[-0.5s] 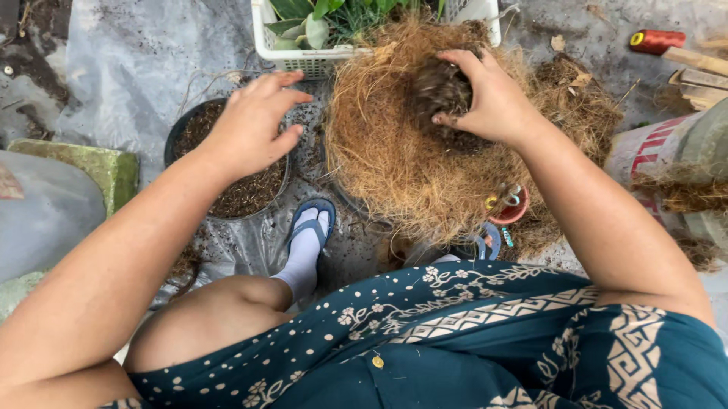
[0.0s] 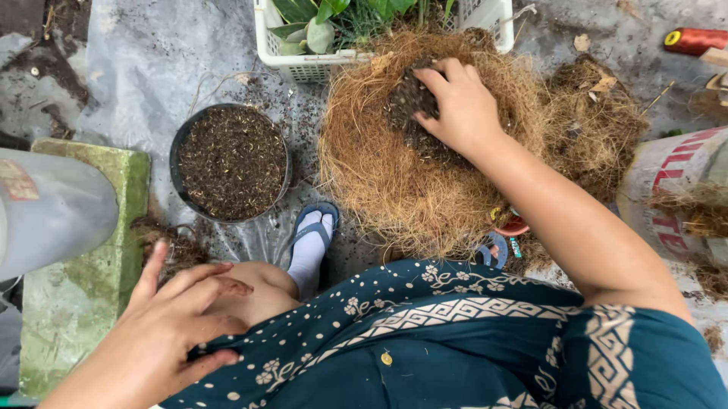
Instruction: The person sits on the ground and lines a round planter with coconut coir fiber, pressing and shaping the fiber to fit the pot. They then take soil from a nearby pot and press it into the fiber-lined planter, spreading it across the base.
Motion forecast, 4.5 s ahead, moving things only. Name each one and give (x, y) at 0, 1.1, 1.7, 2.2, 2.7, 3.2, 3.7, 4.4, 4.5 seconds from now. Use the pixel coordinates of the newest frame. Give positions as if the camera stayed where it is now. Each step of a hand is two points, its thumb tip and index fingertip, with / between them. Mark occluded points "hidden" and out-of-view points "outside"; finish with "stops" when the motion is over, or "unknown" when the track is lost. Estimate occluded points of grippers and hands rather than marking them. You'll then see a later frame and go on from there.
black pot of soil: (231, 162) (237, 159) (272, 171) (275, 175) (274, 170) (266, 173) (233, 165) (227, 165) (227, 165)
handful of dark soil: hidden hidden hidden hidden hidden hidden (234, 137) (466, 117) hidden
left hand: (234, 361)/(236, 338) (185, 156)/(172, 143) (214, 183)/(204, 152) (217, 189)/(209, 158) (216, 184)/(206, 154) (208, 184)/(199, 155) (184, 176)/(173, 149) (317, 157)/(330, 117) (331, 148)/(340, 102)
right hand: (417, 118)/(416, 73) (286, 168)/(281, 144) (231, 201)/(210, 146) (250, 198)/(234, 178) (272, 215)/(231, 165) (261, 178)/(231, 166) (240, 171)/(206, 129) (467, 153)/(469, 83) (459, 156)/(469, 86)

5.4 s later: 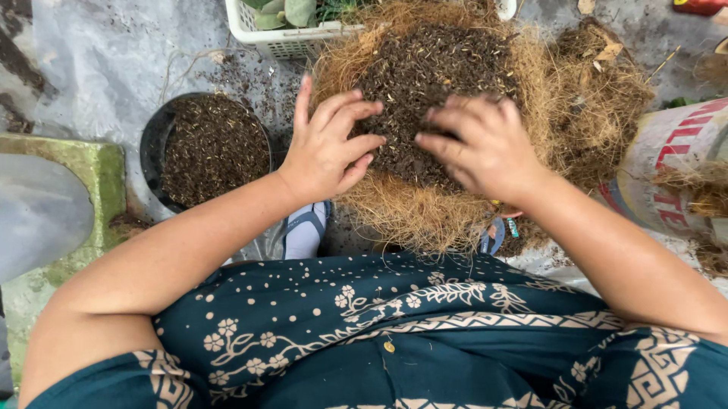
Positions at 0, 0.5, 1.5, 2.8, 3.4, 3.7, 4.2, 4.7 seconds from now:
left hand: (367, 157)/(378, 143) (371, 168)/(381, 157) (397, 152)/(412, 94) (413, 220)/(448, 190) (398, 193)/(431, 156) (323, 118)/(327, 70) (163, 135)/(117, 114) (160, 153)/(156, 142)
right hand: (441, 157)/(415, 136) (436, 174)/(418, 161) (465, 154)/(463, 126) (492, 194)/(512, 174) (503, 176)/(504, 162) (442, 185)/(442, 166) (398, 163)/(394, 137) (254, 96)/(237, 62)

